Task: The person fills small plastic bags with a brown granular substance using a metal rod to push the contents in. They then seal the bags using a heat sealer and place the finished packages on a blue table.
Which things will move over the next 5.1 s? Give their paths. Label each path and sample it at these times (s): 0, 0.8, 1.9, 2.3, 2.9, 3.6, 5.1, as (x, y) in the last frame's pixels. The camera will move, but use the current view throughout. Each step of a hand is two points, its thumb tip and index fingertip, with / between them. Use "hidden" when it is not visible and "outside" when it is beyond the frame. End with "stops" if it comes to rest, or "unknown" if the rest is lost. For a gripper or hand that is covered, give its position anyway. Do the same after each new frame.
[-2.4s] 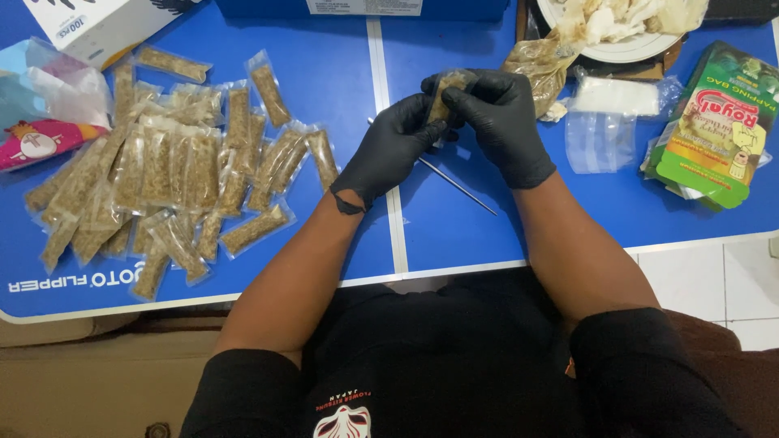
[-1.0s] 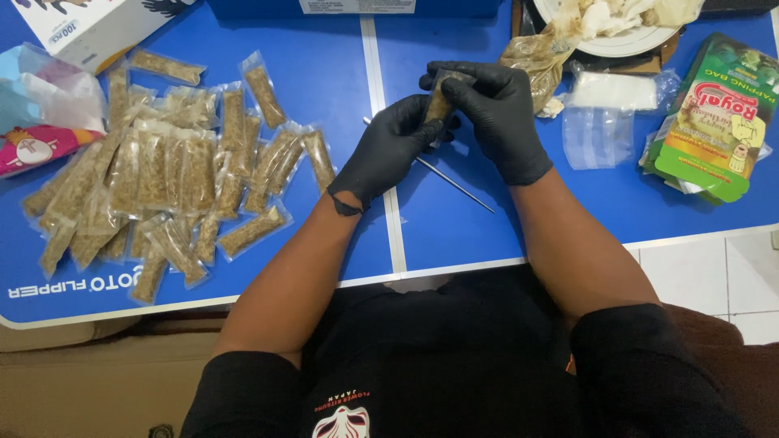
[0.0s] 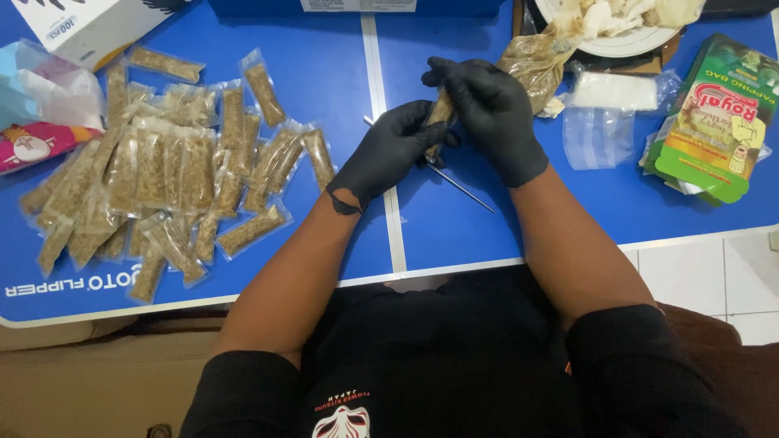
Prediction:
small clear bag filled with brown granules: (441, 111) (442, 89) outside outside outside outside outside
blue heat sealer with hinged arm: (359, 7) (359, 7) hidden hidden outside outside outside
left hand: (446, 125)/(455, 121) (438, 115)/(447, 102) outside/(413, 4) outside outside (376, 0)/(409, 12) (386, 7)/(406, 16)
right hand: (446, 78)/(431, 64) (468, 58)/(465, 64) unknown

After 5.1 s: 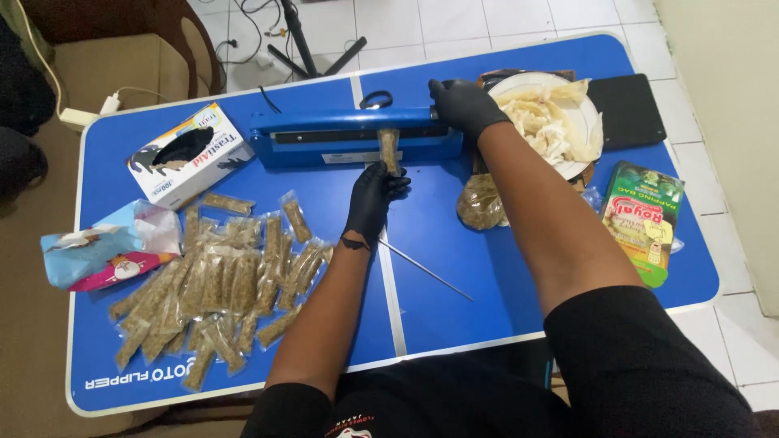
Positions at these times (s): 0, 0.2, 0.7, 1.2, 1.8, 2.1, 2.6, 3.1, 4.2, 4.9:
small clear bag filled with brown granules: (389, 150) (390, 152) (389, 148) (389, 147) (389, 146) (390, 144) (403, 165) (414, 232) (386, 263) (320, 215)
left hand: (383, 163)/(398, 165) (384, 160)/(391, 166) (384, 153)/(400, 166) (395, 152)/(402, 160) (399, 144)/(404, 154) (398, 146)/(403, 155) (403, 181)/(416, 182) (414, 250)/(425, 248) (388, 282)/(393, 279) (343, 238)/(322, 216)
right hand: (439, 107)/(436, 93) (424, 68)/(437, 97) (424, 73)/(437, 100) (424, 75)/(437, 101) (423, 78)/(436, 103) (418, 69)/(439, 104) (498, 41)/(478, 44) (408, 229)/(407, 231) (460, 204)/(463, 208) (547, 190)/(555, 176)

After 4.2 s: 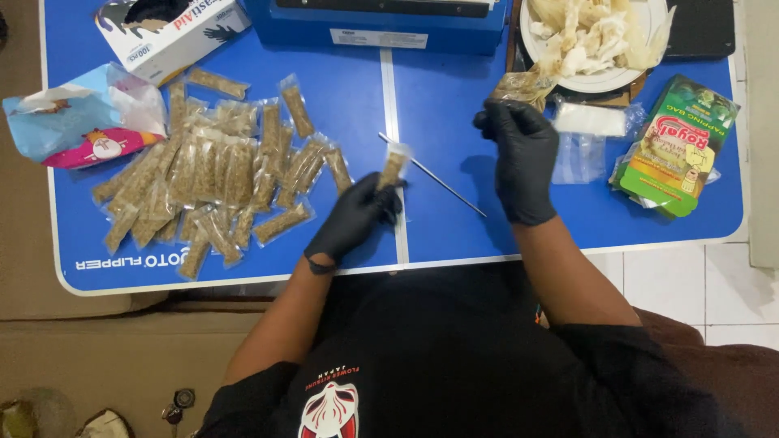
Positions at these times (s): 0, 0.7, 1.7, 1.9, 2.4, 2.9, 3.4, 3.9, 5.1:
small clear bag filled with brown granules: (393, 168) (319, 106) (311, 115) stops
small empty clear plastic bag: (567, 158) (567, 158) (567, 158) (567, 158) (567, 158) (565, 152) (563, 147) (563, 148) (409, 151)
left hand: (395, 186)/(400, 184) (348, 132)/(326, 102) (434, 184)/(437, 159) (434, 184)/(437, 160) (434, 183)/(436, 160) (437, 182)/(436, 161) (438, 182)/(436, 162) (436, 181)/(437, 160) (426, 202)/(429, 158)
right hand: (489, 100)/(491, 106) (589, 95)/(603, 79) (582, 56)/(603, 73) (574, 64)/(617, 61) (603, 93)/(606, 61) (549, 156)/(575, 136) (566, 154)/(565, 159) (583, 143)/(584, 124) (428, 180)/(434, 169)

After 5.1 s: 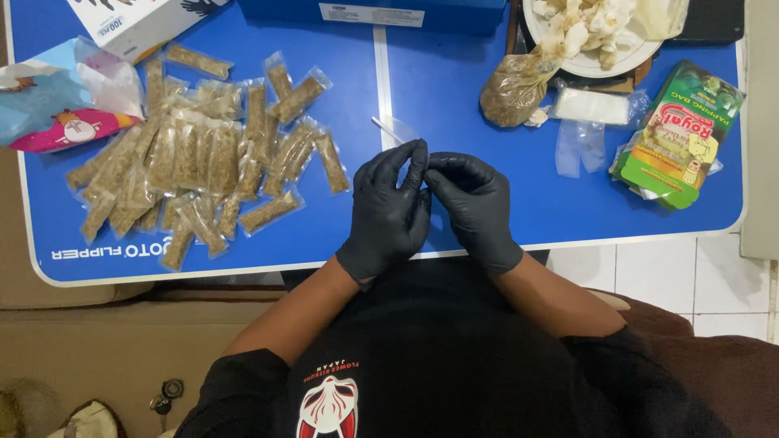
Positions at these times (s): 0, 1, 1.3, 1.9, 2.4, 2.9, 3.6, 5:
small empty clear plastic bag: (404, 137) (425, 151) (430, 155) (433, 151) (429, 151) (433, 151) (409, 155) (424, 179)
left hand: (422, 191)/(425, 145) (426, 187)/(433, 166) (426, 184)/(429, 164) (420, 177)/(426, 165) (418, 178)/(420, 172) (408, 173)/(413, 173) (412, 179)/(413, 181) (421, 189)/(425, 180)
right hand: (424, 168)/(430, 157) (431, 162)/(432, 162) (433, 162)/(434, 167) (434, 166)/(430, 177) (430, 167)/(428, 179) (424, 170)/(425, 172) (427, 173)/(425, 177) (420, 183)/(423, 195)

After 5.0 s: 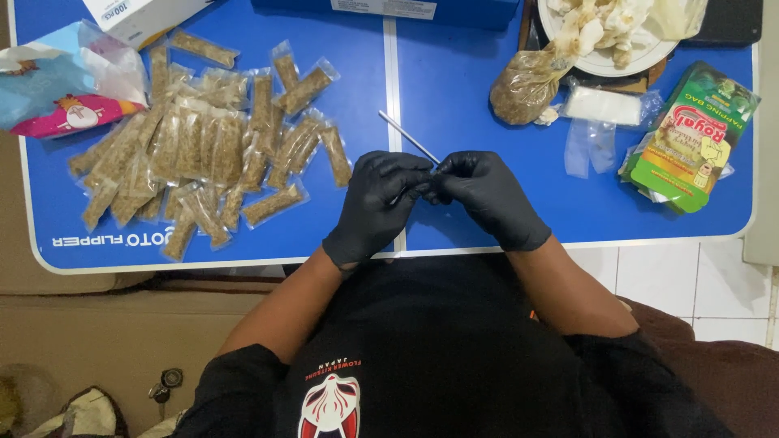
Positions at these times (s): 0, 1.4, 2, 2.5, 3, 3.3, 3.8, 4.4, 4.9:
thin metal rod: (436, 161) (438, 169) (521, 133) (496, 158) (460, 171) (451, 170) (451, 165) (460, 151) (467, 157)
small empty clear plastic bag: (431, 174) (382, 158) (388, 158) (398, 163) (405, 173) (407, 175) (407, 175) (410, 181) (413, 182)
left hand: (428, 184)/(433, 175) (381, 155)/(382, 157) (386, 157)/(387, 158) (400, 159)/(402, 160) (410, 165)/(412, 166) (411, 165)/(412, 170) (409, 160)/(410, 164) (413, 165)/(416, 166) (412, 166)/(416, 172)
right hand: (428, 177)/(430, 190) (439, 175)/(442, 168) (495, 126)/(502, 124) (444, 151)/(447, 149) (442, 158)/(440, 160) (440, 157)/(435, 165) (425, 162)/(433, 158) (451, 141)/(441, 157) (468, 144)/(454, 165)

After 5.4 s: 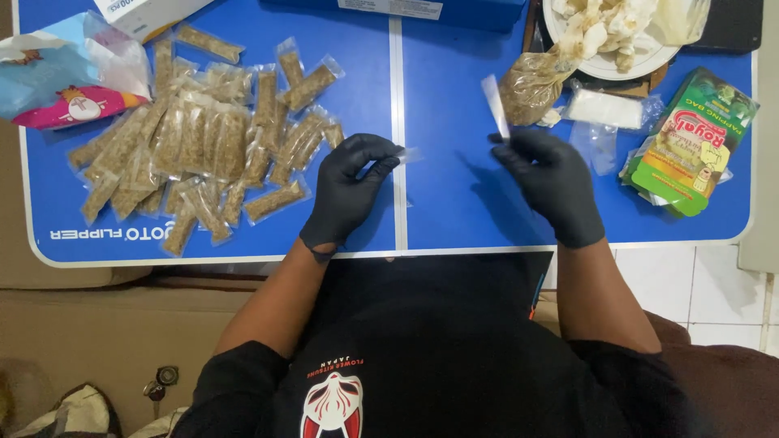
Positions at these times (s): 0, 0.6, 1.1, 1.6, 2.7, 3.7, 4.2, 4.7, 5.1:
thin metal rod: (504, 131) (478, 166) stops
small empty clear plastic bag: (405, 156) (406, 154) (403, 153) (401, 153) (411, 172) (427, 185) (412, 163) (409, 156) (411, 164)
piping bag of brown granular filling: (532, 86) (532, 86) (532, 86) (530, 83) (444, 185) (454, 186) (460, 186) (470, 200) (475, 186)
left hand: (398, 154)/(401, 152) (400, 155)/(400, 149) (392, 158)/(394, 152) (389, 160)/(390, 153) (421, 175)/(423, 168) (439, 180)/(443, 173) (404, 164)/(406, 163) stops
right hand: (491, 145)/(499, 138) (465, 171)/(464, 160) (563, 73)/(580, 74) (563, 55)/(570, 75) (445, 165)/(444, 162) (430, 174)/(426, 165) (486, 144)/(458, 157) (463, 165)/(453, 184) (454, 172)/(455, 171)

